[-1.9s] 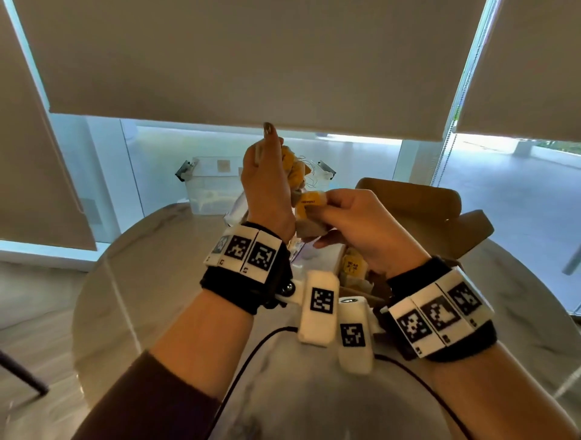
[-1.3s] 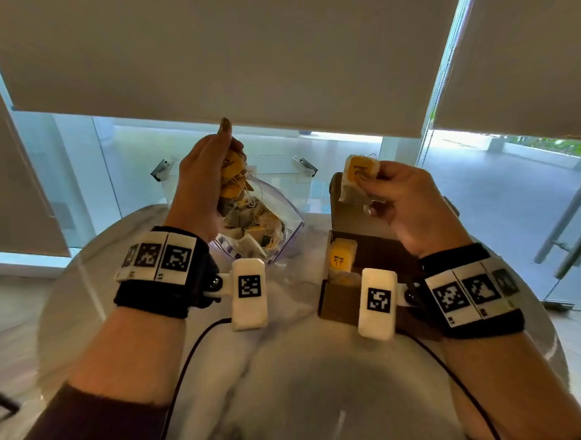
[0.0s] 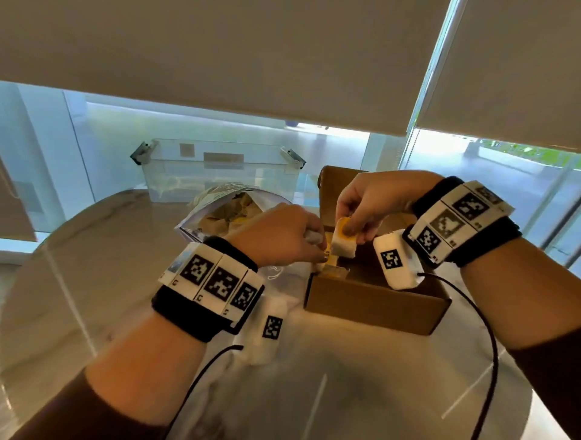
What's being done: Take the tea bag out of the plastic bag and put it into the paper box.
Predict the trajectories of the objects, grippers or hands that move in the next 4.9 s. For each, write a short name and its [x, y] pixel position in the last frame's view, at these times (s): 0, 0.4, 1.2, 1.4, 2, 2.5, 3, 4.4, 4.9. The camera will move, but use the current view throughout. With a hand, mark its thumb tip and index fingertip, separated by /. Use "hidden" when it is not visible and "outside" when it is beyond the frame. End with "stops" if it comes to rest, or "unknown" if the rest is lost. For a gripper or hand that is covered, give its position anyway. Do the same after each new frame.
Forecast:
bunch of yellow-tagged tea bags: [312, 239] hidden hidden hidden [336, 244] [330, 242] [318, 227] [306, 239] [305, 242]
tea bag with yellow tag: [344, 238] [356, 230] [379, 248] [376, 259] [359, 269] [344, 254] [335, 270] [319, 271] [322, 275]
left hand: [329, 250]/[319, 247] [342, 269]/[335, 263] [341, 268]/[344, 259] [351, 261]/[348, 257] [336, 249]/[331, 246] [334, 239]/[322, 241] [328, 232]/[315, 231] [318, 257]/[318, 255] [318, 263]/[315, 259]
right hand: [343, 230]/[338, 228] [348, 223]/[347, 221] [374, 237]/[372, 236] [372, 247]/[372, 245] [362, 259]/[356, 256] [341, 243]/[340, 240] [335, 263]/[332, 258] [345, 270]/[327, 284] [334, 271]/[318, 281]

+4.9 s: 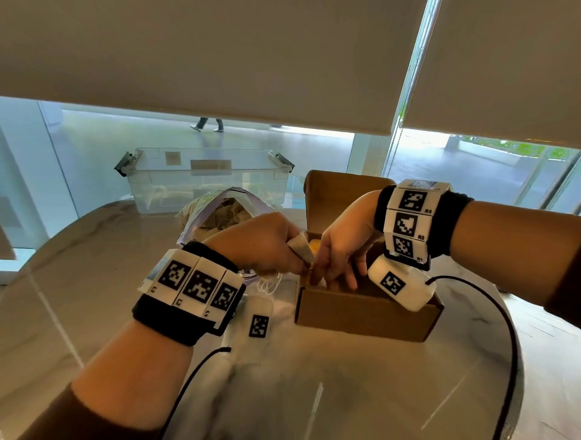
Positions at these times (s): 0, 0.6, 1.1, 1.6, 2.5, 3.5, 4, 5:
bunch of yellow-tagged tea bags: [300, 248] [298, 248] [298, 248] [308, 253] [326, 256] [314, 200] [311, 160] [349, 250]
tea bag with yellow tag: [318, 279] [314, 274] [315, 274] [325, 272] [371, 231] [358, 144] [338, 196] [382, 264]
left hand: [313, 268]/[310, 265] [313, 268]/[314, 266] [312, 268]/[316, 266] [326, 271]/[319, 265] [326, 265]/[318, 253] [335, 208]/[330, 210] [342, 171]/[344, 167] [358, 271]/[339, 268]
right hand: [330, 275]/[313, 285] [338, 267]/[322, 286] [336, 268]/[325, 280] [335, 274]/[340, 271] [371, 216]/[364, 209] [365, 137]/[353, 131] [342, 188]/[334, 185] [381, 260]/[375, 255]

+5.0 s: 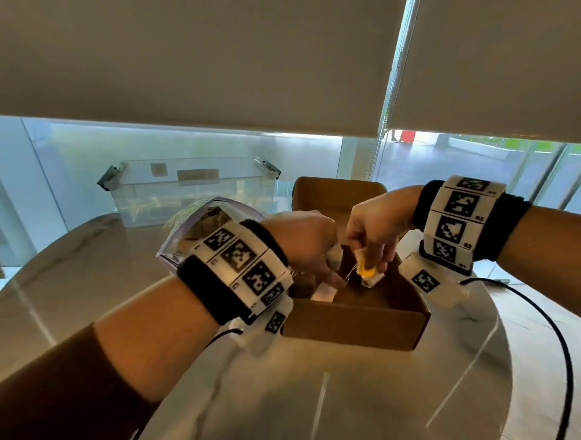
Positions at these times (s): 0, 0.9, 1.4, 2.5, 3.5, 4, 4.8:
bunch of yellow-tagged tea bags: [334, 257] [257, 245] [269, 284] [270, 274] [265, 279] stops
tea bag with yellow tag: [368, 269] [391, 287] [377, 290] [342, 290] [308, 289] [303, 288] [303, 288]
left hand: [344, 277]/[324, 275] [300, 231]/[273, 245] [289, 277]/[306, 288] [304, 275]/[302, 272] [301, 276]/[307, 270] stops
right hand: [367, 264]/[360, 260] [378, 285]/[348, 293] [351, 298]/[322, 293] [339, 285]/[326, 292] [315, 287]/[305, 279] [344, 284]/[338, 296] [335, 283]/[321, 296]

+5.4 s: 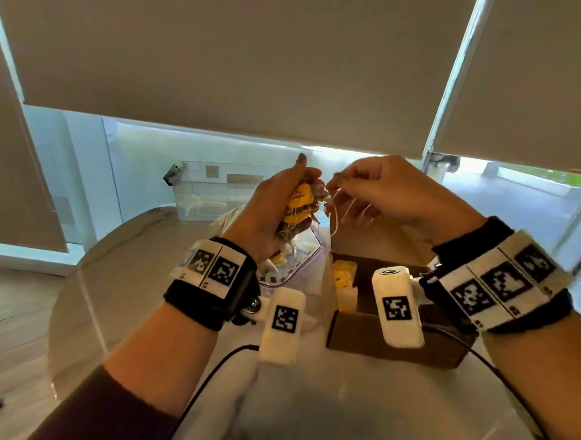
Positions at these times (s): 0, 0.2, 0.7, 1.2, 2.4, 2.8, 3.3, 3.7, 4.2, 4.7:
bunch of yellow-tagged tea bags: [298, 207] [297, 207] [282, 225] [298, 232] [306, 263] [310, 292] [313, 289] [312, 289] [309, 287] [291, 244]
tea bag with yellow tag: [320, 192] [316, 191] [337, 192] [319, 192] [348, 216] [369, 298] [346, 300] [347, 304] [346, 302] [348, 299]
left hand: [306, 156]/[324, 177] [304, 155]/[318, 176] [299, 188]/[307, 185] [313, 190]/[325, 195] [338, 244]/[335, 240] [348, 289]/[343, 262] [348, 291]/[344, 259] [347, 291]/[344, 260] [346, 279]/[343, 261] [281, 178]/[310, 203]
right hand: [332, 178]/[326, 184] [313, 198]/[316, 192] [343, 193]/[335, 187] [343, 192]/[328, 190] [350, 218]/[349, 208] [371, 295]/[368, 291] [346, 302]/[338, 298] [357, 301]/[354, 291] [363, 299]/[355, 292] [301, 214]/[302, 214]

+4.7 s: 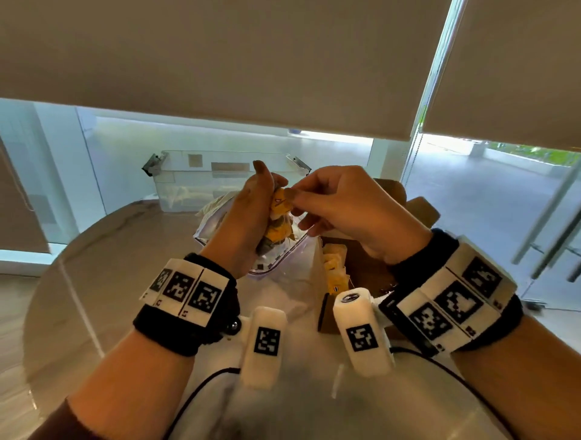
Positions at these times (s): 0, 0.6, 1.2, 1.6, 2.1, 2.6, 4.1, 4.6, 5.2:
bunch of yellow-tagged tea bags: [277, 229] [281, 236] [281, 239] [280, 236] [279, 237] [297, 270] [291, 248] [281, 244] [284, 250]
tea bag with yellow tag: [281, 202] [308, 194] [303, 189] [324, 183] [329, 199] [361, 272] [342, 278] stops
tea bag with yellow tag: hidden hidden hidden hidden hidden hidden [312, 225] [323, 215] [314, 212]
left hand: [263, 158]/[295, 185] [308, 188]/[310, 193] [309, 192]/[300, 189] [294, 184]/[299, 197] [298, 188]/[299, 203] [334, 273]/[330, 262] [317, 192]/[321, 206] [294, 194]/[309, 207] [310, 207]/[311, 214]
right hand: [285, 195]/[286, 196] [310, 193]/[306, 173] [309, 198]/[309, 187] [327, 183]/[327, 176] [334, 201]/[332, 188] [352, 274]/[348, 267] [312, 228]/[309, 216] [336, 209]/[328, 197] [333, 203]/[323, 188]

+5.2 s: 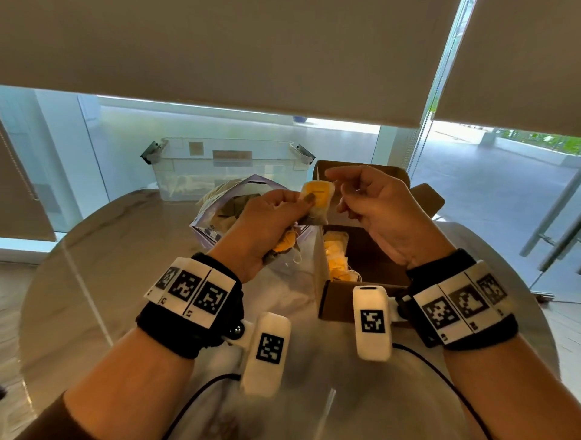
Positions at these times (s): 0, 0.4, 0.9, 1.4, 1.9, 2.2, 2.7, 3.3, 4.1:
bunch of yellow-tagged tea bags: [284, 240] [283, 260] [292, 269] [297, 278] [299, 279] [299, 279] [299, 280] [287, 225] [285, 206]
tea bag with yellow tag: [316, 201] [344, 203] [354, 222] [343, 257] [342, 257] [361, 240] [340, 256] [344, 261] [344, 261]
tea bag with yellow tag: hidden hidden hidden hidden hidden hidden hidden [289, 227] [324, 216]
left hand: [311, 196]/[312, 203] [331, 220]/[327, 228] [333, 264]/[329, 259] [332, 252]/[340, 251] [335, 251]/[333, 235] [336, 250]/[333, 235] [335, 249]/[334, 237] [287, 170]/[304, 187] [276, 194]/[284, 178]
right hand: [336, 191]/[325, 175] [347, 201]/[345, 196] [355, 217]/[355, 212] [342, 266]/[342, 262] [339, 254]/[337, 251] [366, 231]/[365, 228] [338, 262]/[337, 260] [348, 208]/[355, 212] [326, 209]/[323, 200]

